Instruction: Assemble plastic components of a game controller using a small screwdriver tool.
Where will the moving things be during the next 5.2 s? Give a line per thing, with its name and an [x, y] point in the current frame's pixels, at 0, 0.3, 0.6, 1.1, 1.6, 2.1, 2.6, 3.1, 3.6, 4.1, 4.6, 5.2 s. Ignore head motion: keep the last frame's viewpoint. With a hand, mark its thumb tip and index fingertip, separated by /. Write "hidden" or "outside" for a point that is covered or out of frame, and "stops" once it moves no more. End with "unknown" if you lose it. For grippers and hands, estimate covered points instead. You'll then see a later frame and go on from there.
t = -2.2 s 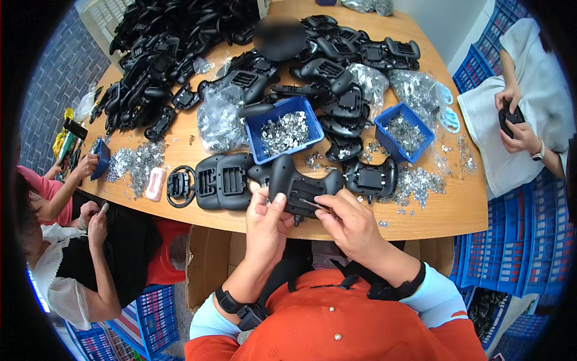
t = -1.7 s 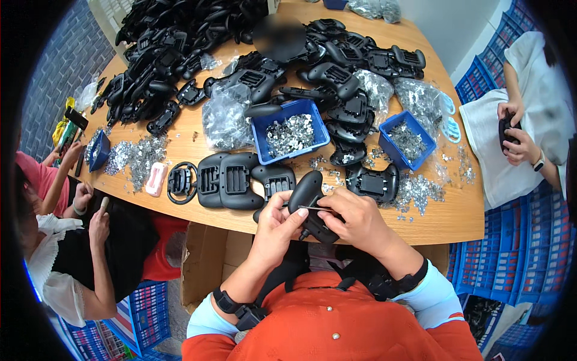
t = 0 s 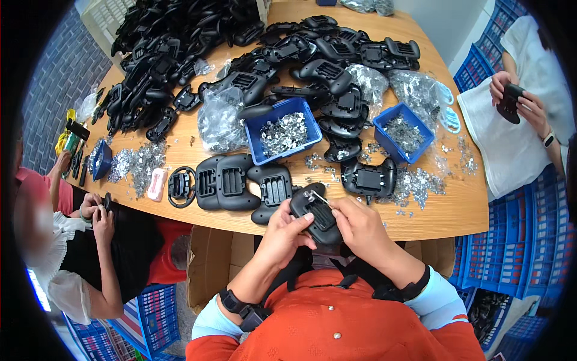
black controller shell: [316, 213] [311, 204] [300, 187] [318, 191] [293, 172] [304, 183] [301, 177] [206, 179] [196, 175] [193, 180] stops
small screwdriver: [323, 199] [333, 206] [325, 213] [330, 200] [334, 187] [312, 210] [312, 207] [378, 174] [360, 208] [351, 223] [351, 230] hidden
black controller shell: [245, 84] [245, 84] [245, 84] [245, 84] [245, 84] [245, 84] [245, 84] [245, 84] [245, 84] [252, 85] [295, 67] [293, 86]
left hand: [312, 214]/[308, 201] [308, 210]/[300, 193] [303, 210]/[288, 186] [304, 214]/[305, 195] [293, 195]/[288, 182] [302, 205]/[295, 186] [295, 202]/[291, 186] [190, 187]/[182, 173] [184, 164]/[169, 152] [257, 96]/[265, 74] [276, 71]/[281, 72] [263, 80]/[249, 61]
right hand: [334, 216]/[331, 206] [348, 217]/[345, 210] [343, 226]/[340, 218] [334, 224]/[332, 218] [351, 207]/[347, 193] [325, 214]/[314, 200] [329, 220]/[328, 211] [374, 181]/[378, 175] [363, 215]/[363, 209] [356, 229]/[358, 221] [358, 229]/[358, 224] [360, 230]/[359, 226]

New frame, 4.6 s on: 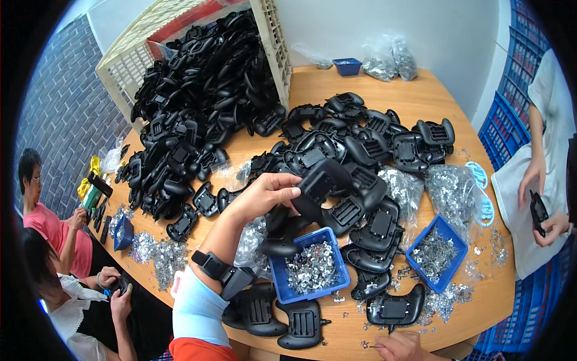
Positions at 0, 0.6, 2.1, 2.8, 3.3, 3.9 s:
small screwdriver: [373, 347] hidden hidden [466, 308] [465, 307] hidden
black controller shell: [322, 185] [319, 211] stops
black controller shell: hidden [249, 164] [401, 280] [423, 305] [418, 305] [411, 312]
black controller shell: [206, 199] [206, 199] [206, 199] [195, 187] [174, 180] [218, 171]
left hand: [300, 191]/[306, 188] [287, 187]/[271, 161] [290, 209]/[289, 190] [186, 187]/[188, 186] [156, 184]/[161, 182] [188, 173]/[195, 173]
right hand: [380, 345]/[381, 342] [382, 344]/[382, 342] [415, 295]/[419, 280] [435, 313]/[438, 295] [430, 314]/[433, 298] [424, 323]/[428, 308]

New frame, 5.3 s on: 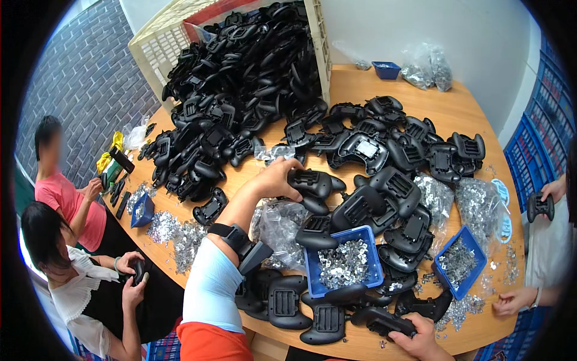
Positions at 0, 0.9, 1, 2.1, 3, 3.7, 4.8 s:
black controller shell: [385, 321] [385, 319] [385, 319] [404, 303] [416, 282] [421, 275] [416, 283]
black controller shell: [309, 183] [289, 167] [288, 167] hidden hidden hidden hidden
left hand: [296, 199]/[299, 165] [282, 180]/[269, 157] [281, 180]/[268, 158] [307, 202]/[299, 181] [235, 325]/[220, 318] [245, 321]/[233, 315] [193, 343]/[178, 343]
right hand: [389, 333]/[398, 321] [390, 331]/[400, 319] [391, 331]/[400, 318] [415, 312]/[420, 305] [432, 283]/[433, 284] [437, 277]/[439, 277] [425, 289]/[432, 277]

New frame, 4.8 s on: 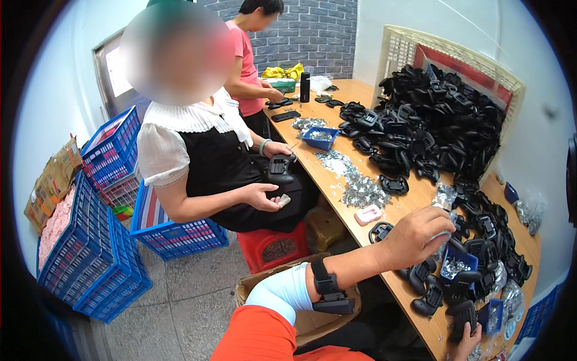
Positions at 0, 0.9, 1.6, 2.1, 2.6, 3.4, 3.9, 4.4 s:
small screwdriver: hidden hidden hidden [476, 342] [466, 340] [448, 335] [447, 335] [435, 331]
black controller shell: [463, 319] [458, 312] [461, 325] [461, 322] [439, 309] [438, 331] [433, 337] [416, 335]
left hand: [444, 238]/[449, 229] [254, 176]/[259, 177] [292, 180]/[298, 175] [421, 326]/[430, 315] [439, 320]/[440, 310] [428, 335]/[440, 332] [417, 340]/[429, 338] [406, 338]/[420, 335]
right hand: [467, 324]/[470, 322] [464, 321]/[469, 319] [466, 332]/[470, 331] [467, 332]/[473, 328] [437, 329]/[449, 320] [445, 338]/[443, 328] [444, 341]/[452, 335] [433, 348]/[440, 334]

